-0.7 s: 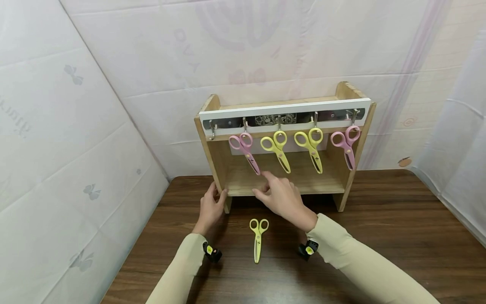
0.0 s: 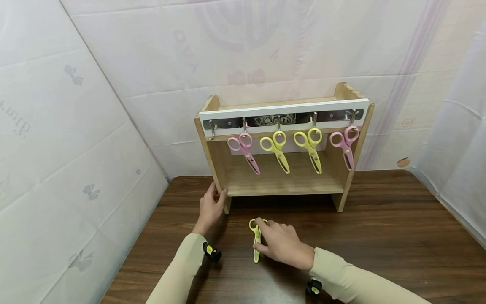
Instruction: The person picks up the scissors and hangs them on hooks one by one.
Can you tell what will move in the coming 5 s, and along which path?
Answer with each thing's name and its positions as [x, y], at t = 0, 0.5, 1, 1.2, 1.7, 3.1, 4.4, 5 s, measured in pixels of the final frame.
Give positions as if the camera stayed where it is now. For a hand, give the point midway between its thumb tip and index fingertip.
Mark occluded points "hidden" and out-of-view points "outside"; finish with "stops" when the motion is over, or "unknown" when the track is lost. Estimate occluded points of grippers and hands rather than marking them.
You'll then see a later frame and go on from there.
yellow craft scissors: [257, 237] [257, 237] [258, 237] [258, 237] [257, 244] [268, 240] [267, 231] [242, 190]
right hand: [248, 236] [247, 246] [249, 250] [250, 251] [256, 252] [283, 243] [280, 233] [256, 194]

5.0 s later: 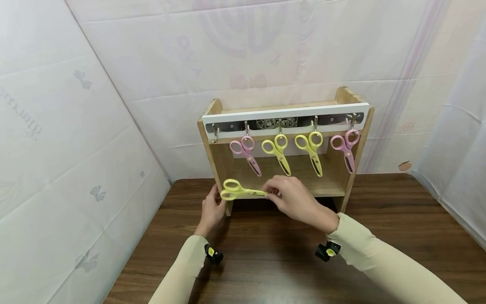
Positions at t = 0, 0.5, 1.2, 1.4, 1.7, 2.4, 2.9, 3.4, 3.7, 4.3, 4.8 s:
yellow craft scissors: [244, 192] [228, 163] [226, 161] [227, 162] [226, 161] [223, 161] stops
right hand: [258, 196] [239, 176] [233, 176] [233, 176] [233, 177] [227, 177] stops

